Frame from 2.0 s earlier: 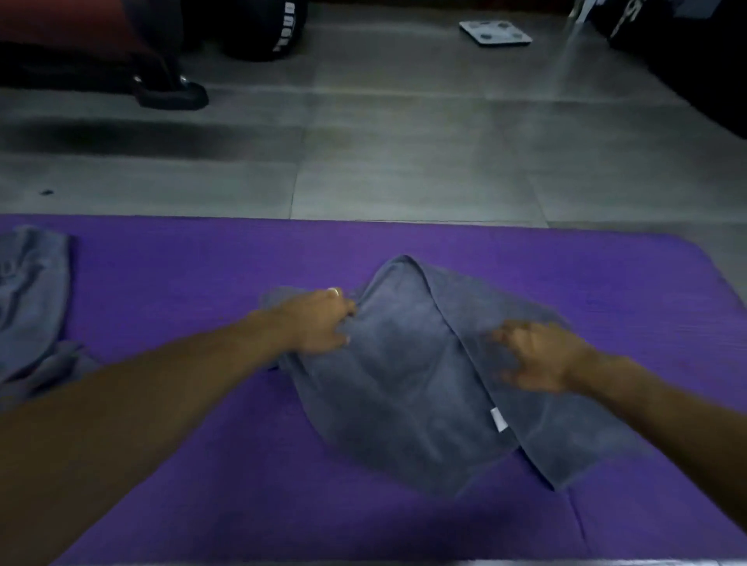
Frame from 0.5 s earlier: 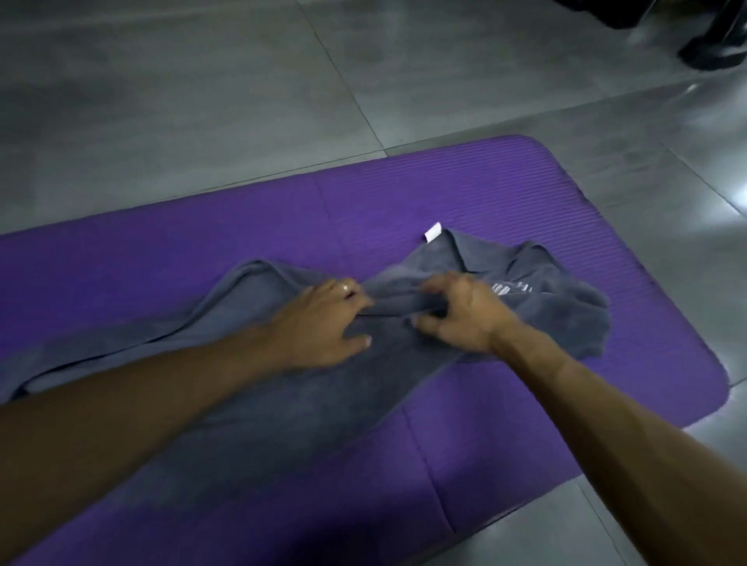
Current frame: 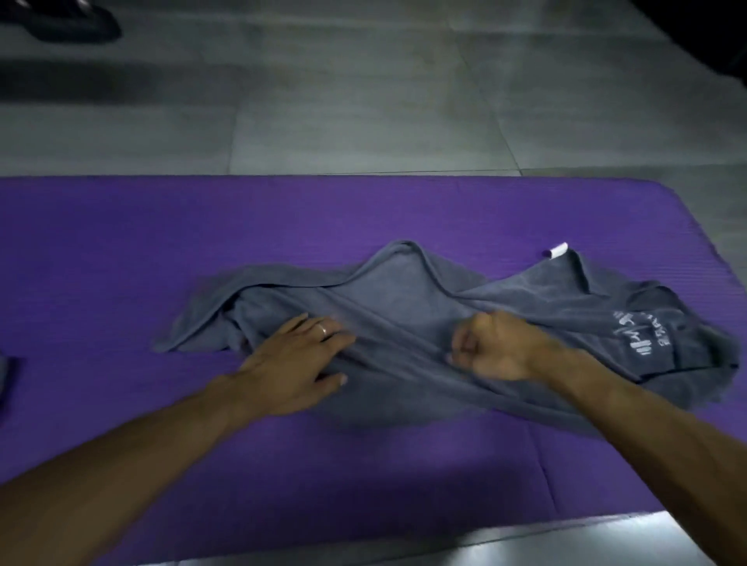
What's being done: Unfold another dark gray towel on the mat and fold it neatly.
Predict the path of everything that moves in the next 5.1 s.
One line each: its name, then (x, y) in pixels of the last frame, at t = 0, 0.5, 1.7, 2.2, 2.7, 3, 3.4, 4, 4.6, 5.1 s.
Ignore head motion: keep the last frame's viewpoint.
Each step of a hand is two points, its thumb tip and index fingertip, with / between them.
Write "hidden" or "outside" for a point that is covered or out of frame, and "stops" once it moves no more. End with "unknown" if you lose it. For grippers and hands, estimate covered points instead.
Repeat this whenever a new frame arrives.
dark gray towel with white logo: (426, 344) (364, 347) (307, 341) (299, 366) (243, 369) (256, 373) (250, 362) (252, 345) (333, 336) (383, 333)
left hand: (348, 373)/(353, 335) (181, 297)/(174, 302) (139, 328)/(130, 346) (159, 389)/(140, 400) (25, 444)/outside (86, 424)/(82, 414) (96, 393)/(92, 380) (141, 340)/(133, 321) (250, 223)/(253, 212) (431, 253)/(420, 236)
right hand: (450, 359)/(462, 357) (271, 248)/(268, 255) (217, 163)/(227, 161) (189, 286)/(156, 272) (107, 269)/(90, 249) (173, 308)/(162, 304) (149, 225)/(169, 209) (157, 208)/(164, 199) (354, 226)/(353, 219) (525, 268)/(526, 231)

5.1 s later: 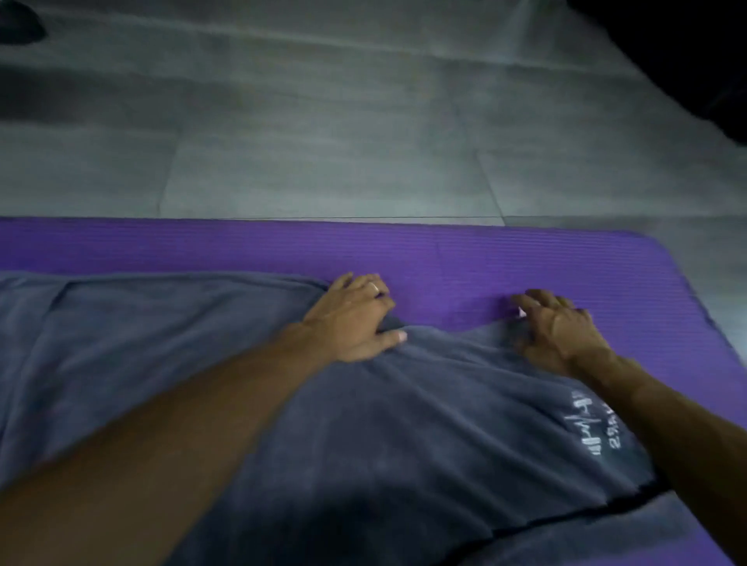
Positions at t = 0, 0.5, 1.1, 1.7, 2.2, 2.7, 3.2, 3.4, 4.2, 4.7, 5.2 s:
dark gray towel with white logo: (344, 426) (426, 402) (396, 399) (480, 409) (548, 422) (559, 436) (521, 440) (525, 438) (554, 419) (525, 409) (450, 413)
left hand: (404, 331)/(392, 303) (464, 270)/(455, 259) (627, 531)/(606, 502) (636, 394)/(632, 373) (613, 295)/(610, 288) (640, 291)/(637, 290) (640, 310)/(635, 306) (644, 311)/(636, 307) (673, 376)/(678, 333) (617, 344)/(599, 312) (535, 323)/(509, 288)
right hand: (513, 344)/(514, 298) (587, 263)/(590, 261) (641, 462)/(649, 423) (710, 440)/(713, 422) (674, 337)/(658, 341) (683, 374)/(683, 376) (727, 524)/(740, 523) (736, 532)/(735, 536) (671, 444)/(677, 418) (636, 376)/(627, 367) (549, 294)/(545, 271)

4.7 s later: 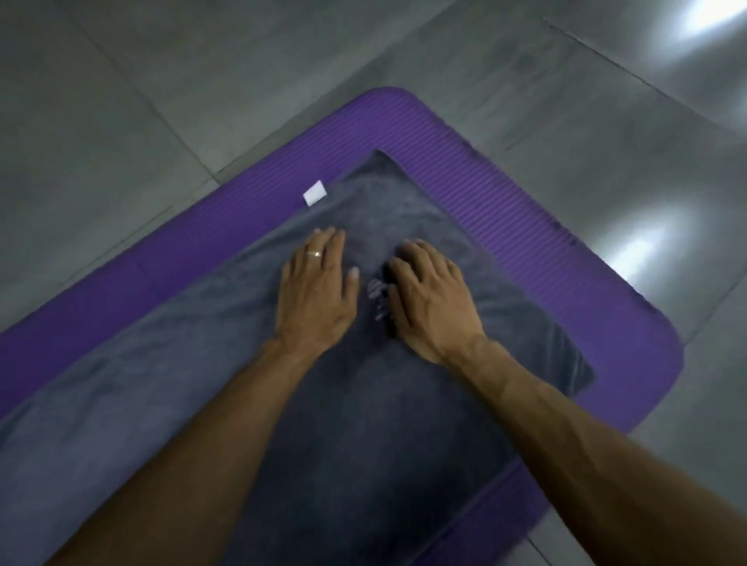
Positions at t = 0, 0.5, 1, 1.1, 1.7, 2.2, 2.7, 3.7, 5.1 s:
dark gray towel with white logo: (286, 408) (220, 460) (135, 537) (107, 560) outside outside outside outside (276, 432)
left hand: (354, 270)/(336, 235) (266, 302)/(239, 271) outside outside outside outside outside outside (515, 277)/(489, 297)
right hand: (391, 288)/(396, 271) (274, 253)/(271, 220) (32, 446)/(21, 400) outside outside outside outside outside (455, 215)/(407, 190)

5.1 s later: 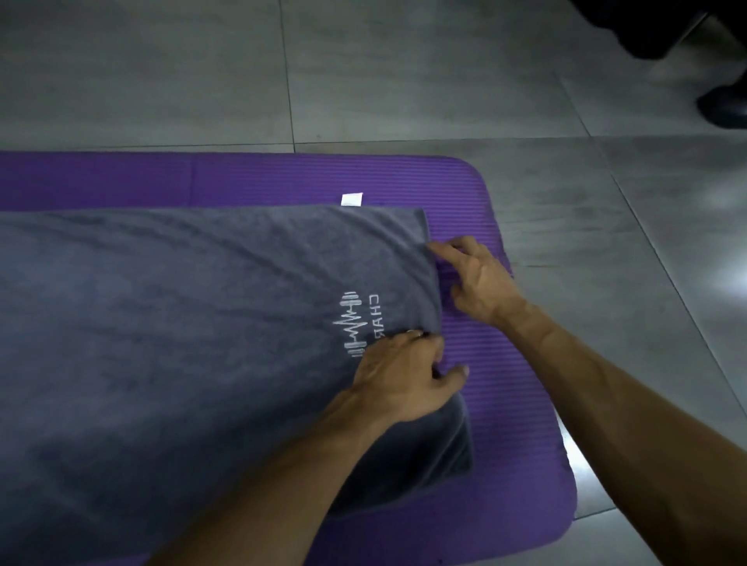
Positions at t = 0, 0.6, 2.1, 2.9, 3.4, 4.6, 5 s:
dark gray towel with white logo: (198, 356) (30, 382) outside outside outside outside outside
left hand: (466, 361)/(436, 364) (226, 380)/(236, 349) outside outside outside outside outside
right hand: (456, 288)/(431, 246) (320, 221)/(332, 219) outside outside outside (99, 197)/(106, 203) outside

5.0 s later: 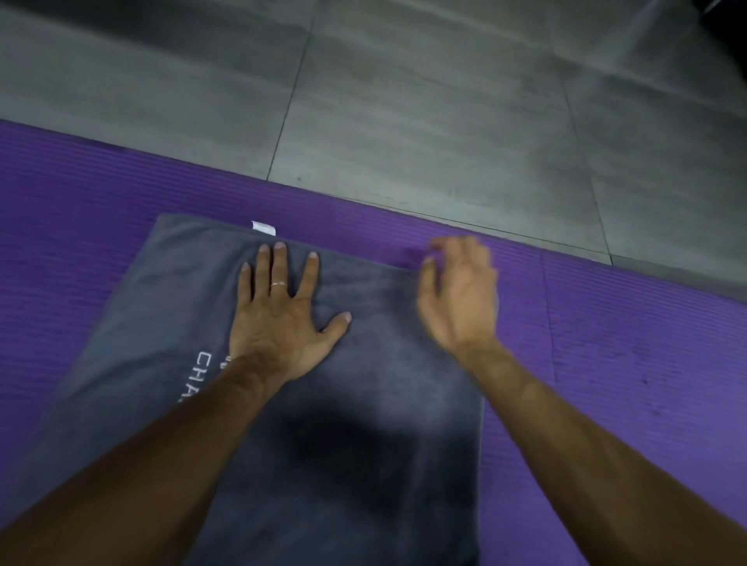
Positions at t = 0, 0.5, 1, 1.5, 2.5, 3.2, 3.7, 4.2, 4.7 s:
dark gray towel with white logo: (298, 408) (298, 408) (298, 408) (284, 454) (275, 486) (276, 441) (287, 450) (289, 462) (289, 462)
left hand: (348, 312)/(311, 247) (351, 317)/(310, 249) (334, 548)/(319, 467) outside/(340, 500) outside/(339, 503) outside/(340, 476) outside/(340, 476) (362, 495)/(320, 414) (373, 522)/(324, 425)
right hand: (430, 257)/(432, 244) (419, 354)/(412, 304) (443, 516)/(450, 449) outside outside (484, 474)/(498, 486) (512, 476)/(507, 475) (444, 417)/(443, 364) (439, 324)/(435, 282)

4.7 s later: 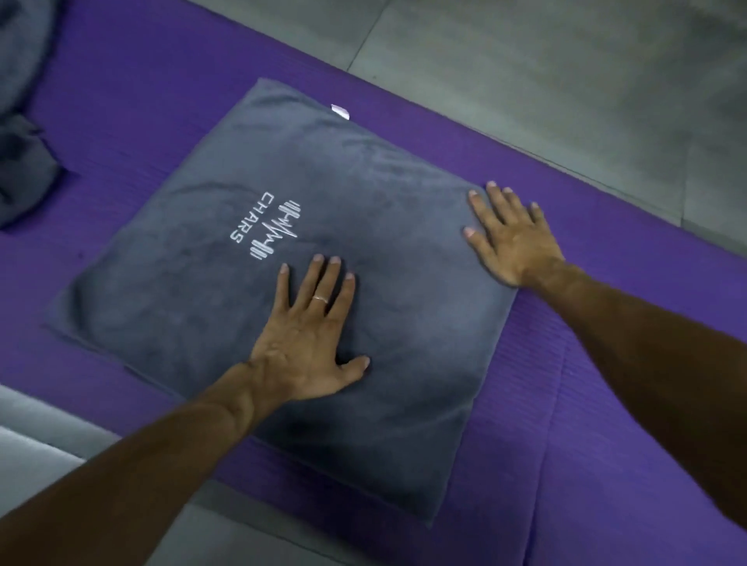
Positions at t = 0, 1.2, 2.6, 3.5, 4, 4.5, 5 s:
dark gray towel with white logo: (309, 286) (339, 311) (257, 254) (224, 256) (224, 256) (252, 256) (298, 271)
left hand: (365, 357)/(345, 278) (376, 462)/(386, 460) (95, 298)/(85, 294) (230, 289)/(172, 244) (249, 295)/(202, 247) (301, 313)/(259, 265) (289, 375)/(298, 326)
right hand: (470, 227)/(477, 193) (553, 236)/(538, 231) (340, 66)/(345, 70) (198, 199)/(189, 160) (247, 141)/(250, 104) (374, 153)/(398, 124) (462, 226)/(477, 232)

